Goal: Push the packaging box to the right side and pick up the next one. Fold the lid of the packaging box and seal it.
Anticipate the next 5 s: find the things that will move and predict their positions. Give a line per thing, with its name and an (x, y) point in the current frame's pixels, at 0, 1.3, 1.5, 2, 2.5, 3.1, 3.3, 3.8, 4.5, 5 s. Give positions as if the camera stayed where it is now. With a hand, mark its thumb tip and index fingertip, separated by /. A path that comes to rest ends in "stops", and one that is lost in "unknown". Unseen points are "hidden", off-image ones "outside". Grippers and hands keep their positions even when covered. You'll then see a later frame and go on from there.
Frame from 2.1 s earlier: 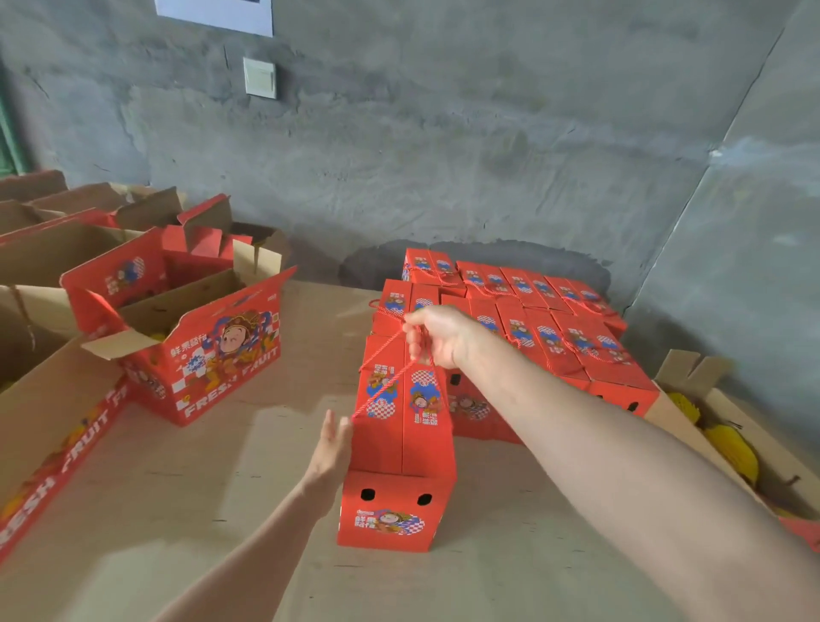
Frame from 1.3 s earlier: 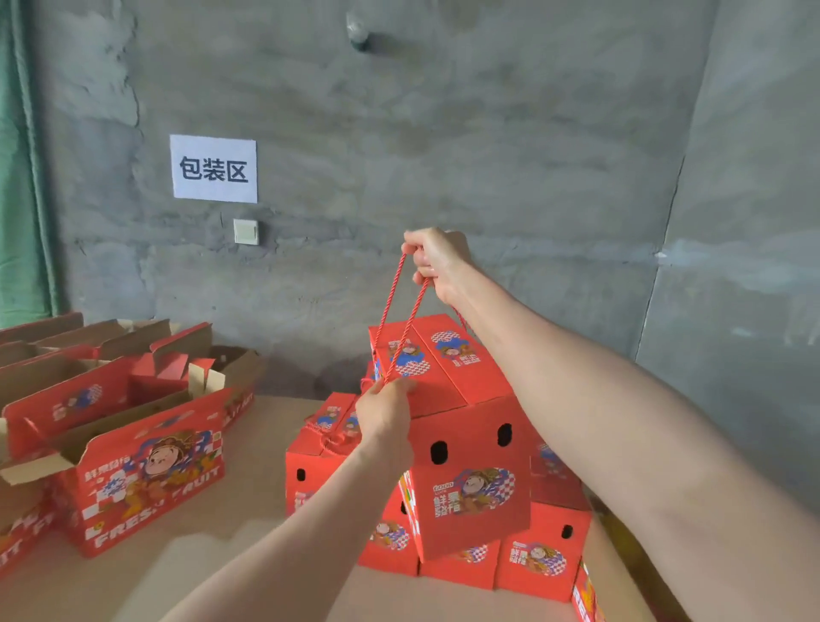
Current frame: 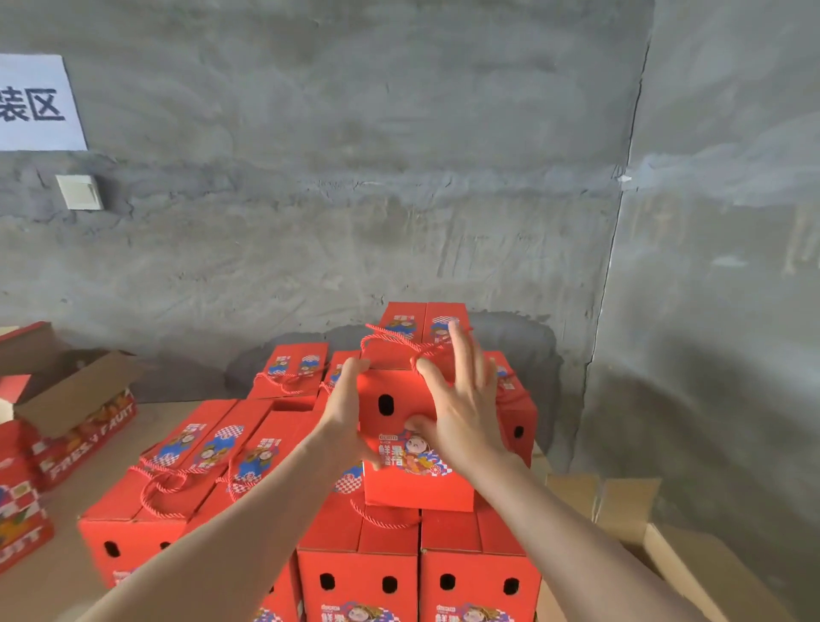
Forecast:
red fruit gift box with rope handles: (418, 404) (434, 354) (430, 353) (436, 349) stops
red fruit gift box with rope handles: (18, 507) (18, 507) (18, 507) (18, 507) (18, 507) outside (12, 545) (85, 555) (156, 584) (199, 608)
left hand: (372, 366)/(381, 380) (400, 453)/(408, 418) (394, 461)/(401, 421) (381, 463)/(375, 434) (251, 489)/(254, 518) outside outside outside outside outside
right hand: (410, 421)/(420, 361) (412, 444)/(400, 409) (418, 447)/(397, 404) (397, 466)/(398, 438) (385, 489)/(384, 468) (128, 487)/(122, 465) outside outside outside/(14, 557) outside

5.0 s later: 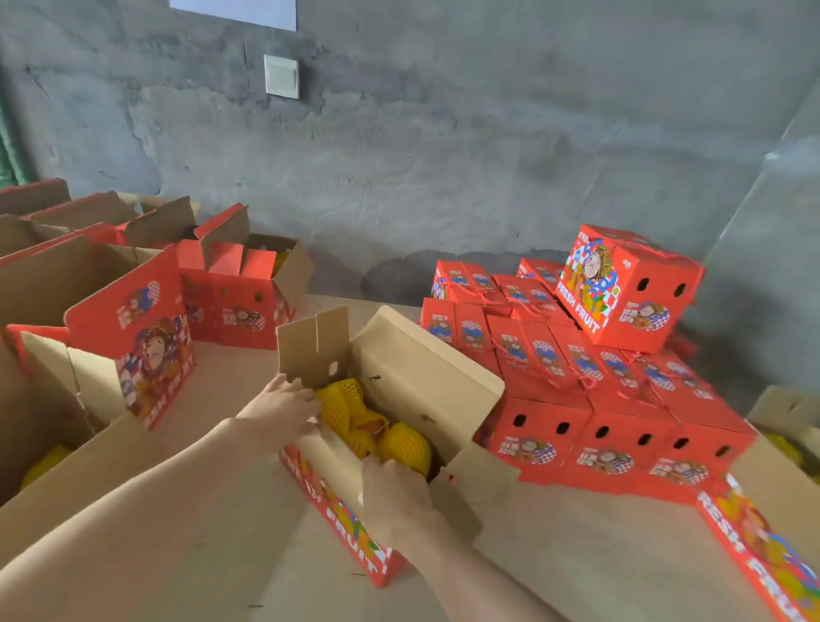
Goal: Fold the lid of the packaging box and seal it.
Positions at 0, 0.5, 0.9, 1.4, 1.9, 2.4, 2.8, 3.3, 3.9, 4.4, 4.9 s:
red fruit gift box with rope handles: (372, 455) outside outside outside outside outside outside outside outside outside outside
left hand: (320, 422)/(317, 409) outside outside outside outside outside/(429, 621) outside/(429, 621) outside outside outside outside
right hand: (372, 491)/(373, 468) outside outside outside outside outside outside outside outside outside outside

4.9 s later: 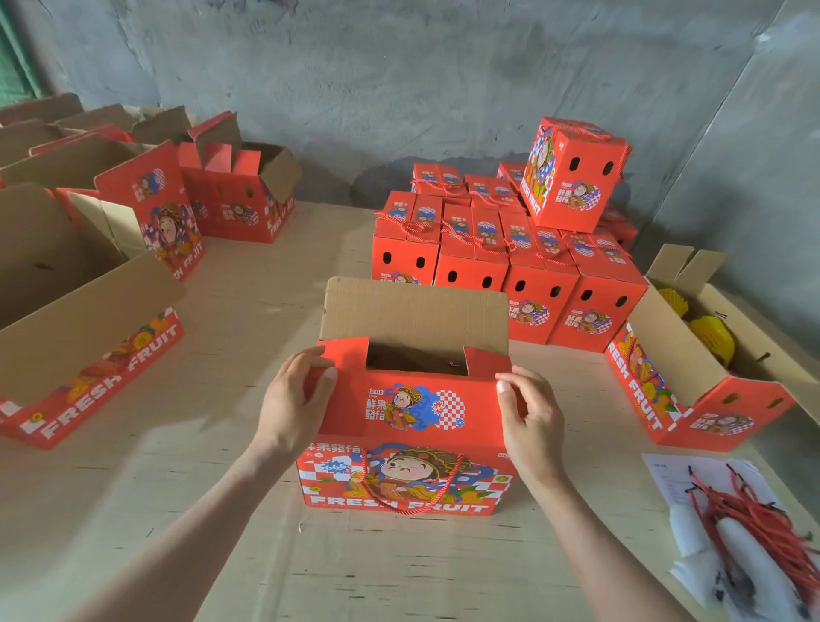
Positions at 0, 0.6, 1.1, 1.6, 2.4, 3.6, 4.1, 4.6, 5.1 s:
left hand: (327, 370)/(329, 364) (327, 361)/(325, 378) (318, 376)/(325, 365) (328, 373)/(344, 363) (311, 296)/(332, 310) (403, 387)/(389, 339) (391, 384)/(399, 340) (383, 382)/(396, 340) (388, 376)/(390, 336)
right hand: (504, 386)/(498, 381) (502, 384)/(498, 382) (498, 391)/(493, 399) (456, 399)/(463, 359) (469, 368)/(486, 362) (441, 390)/(425, 353) (453, 383)/(433, 349) stops

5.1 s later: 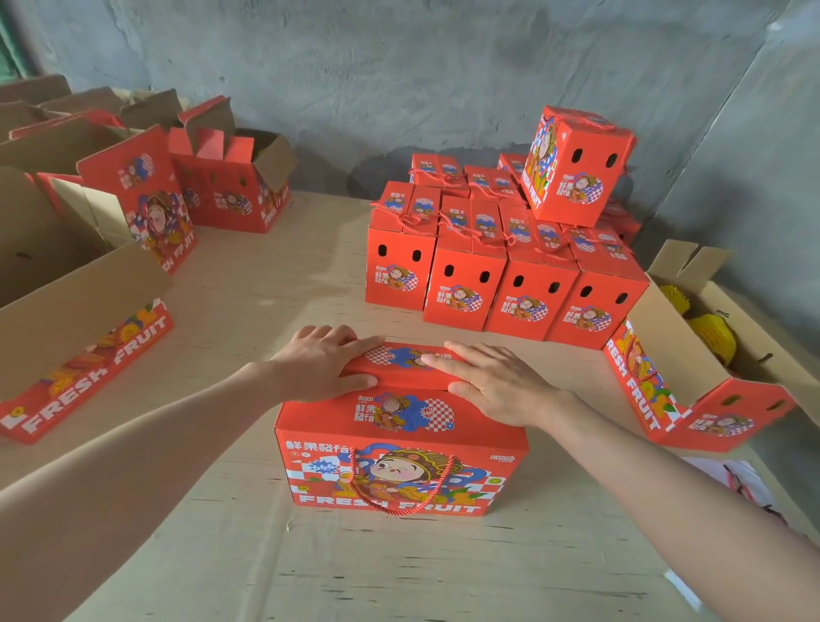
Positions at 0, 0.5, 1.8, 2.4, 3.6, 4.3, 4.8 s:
left hand: (378, 375)/(383, 332) (371, 374)/(381, 335) (415, 374)/(431, 339) (443, 381)/(445, 338) (472, 378)/(465, 336) (424, 402)/(401, 360) (406, 346)/(422, 326)
right hand: (450, 381)/(428, 350) (413, 378)/(404, 344) (459, 384)/(436, 351) (467, 384)/(442, 350) (478, 383)/(468, 351) (449, 391)/(435, 354) (419, 408)/(441, 364)

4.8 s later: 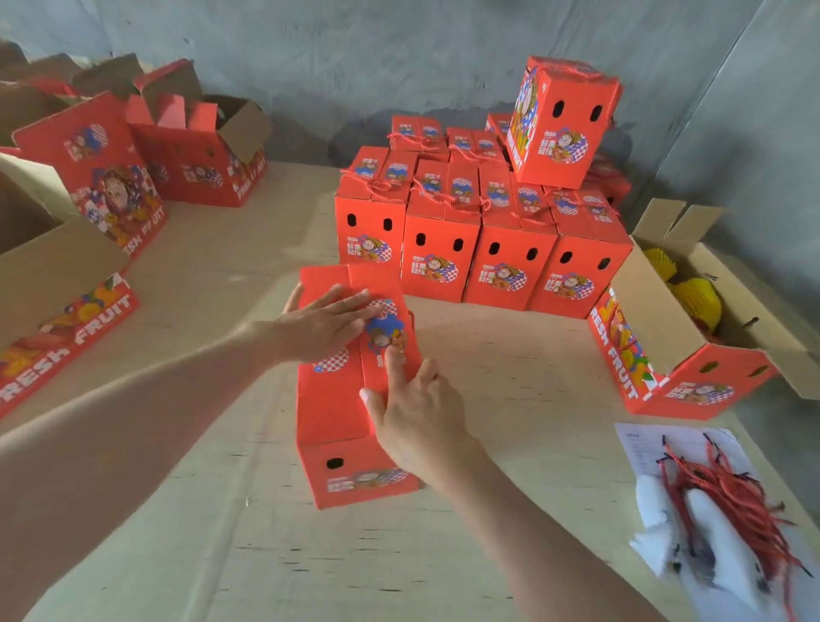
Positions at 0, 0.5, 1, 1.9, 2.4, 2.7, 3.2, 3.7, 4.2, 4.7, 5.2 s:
red fruit gift box with rope handles: (356, 387) (344, 400) (340, 400) (323, 403) (276, 354) (229, 336) (229, 337) (229, 334) (217, 251) (255, 208) (308, 166)
left hand: (360, 318)/(379, 297) (373, 331)/(356, 293) (293, 369)/(323, 399) (310, 353)/(293, 334) (271, 311)/(262, 286) (232, 310)/(228, 326) (207, 334)/(198, 309) (188, 352)/(187, 320) (188, 255)/(197, 267) (215, 254)/(221, 246) (247, 258)/(255, 249)
right hand: (365, 382)/(392, 336) (388, 395)/(410, 376) (386, 362)/(404, 333) (329, 230)/(325, 235) (262, 148)/(253, 148) (238, 173)/(220, 170) (231, 376)/(266, 310) (233, 363)/(208, 325) (236, 304)/(211, 242) (241, 272)/(258, 233) (300, 181)/(306, 152)

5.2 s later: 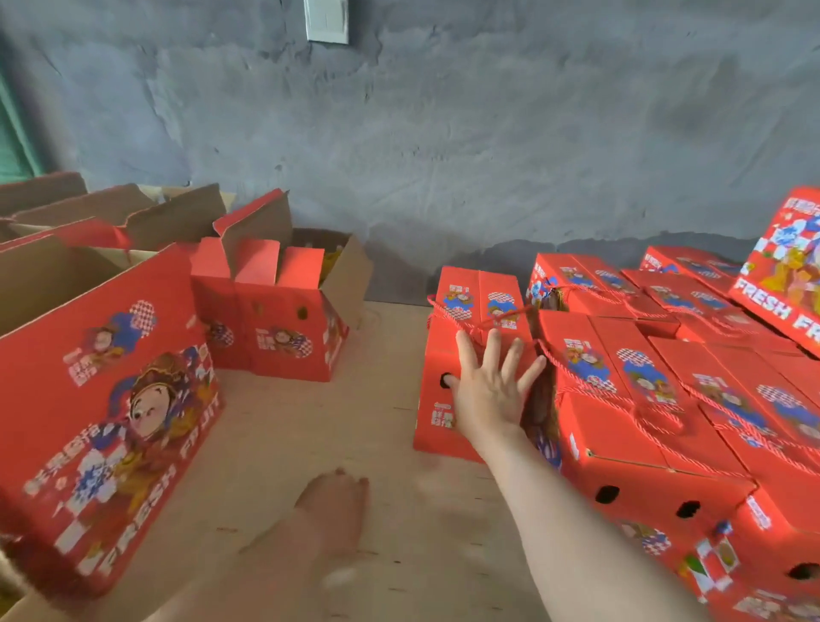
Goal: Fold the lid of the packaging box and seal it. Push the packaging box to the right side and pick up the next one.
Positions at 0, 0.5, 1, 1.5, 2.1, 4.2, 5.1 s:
red fruit gift box with rope handles: (477, 357) (484, 337) (495, 315) stops
red fruit gift box with rope handles: (295, 308) (295, 308) (295, 308) (295, 308) (303, 326) hidden hidden
left hand: (350, 504)/(357, 475) (348, 495)/(344, 491) (321, 499)/(346, 476) (303, 518)/(267, 476) (302, 514)/(265, 494) unknown
right hand: (450, 371)/(463, 326) (450, 380)/(436, 331) (462, 356)/(451, 323) (299, 386)/(292, 345) (304, 368)/(306, 342) unknown

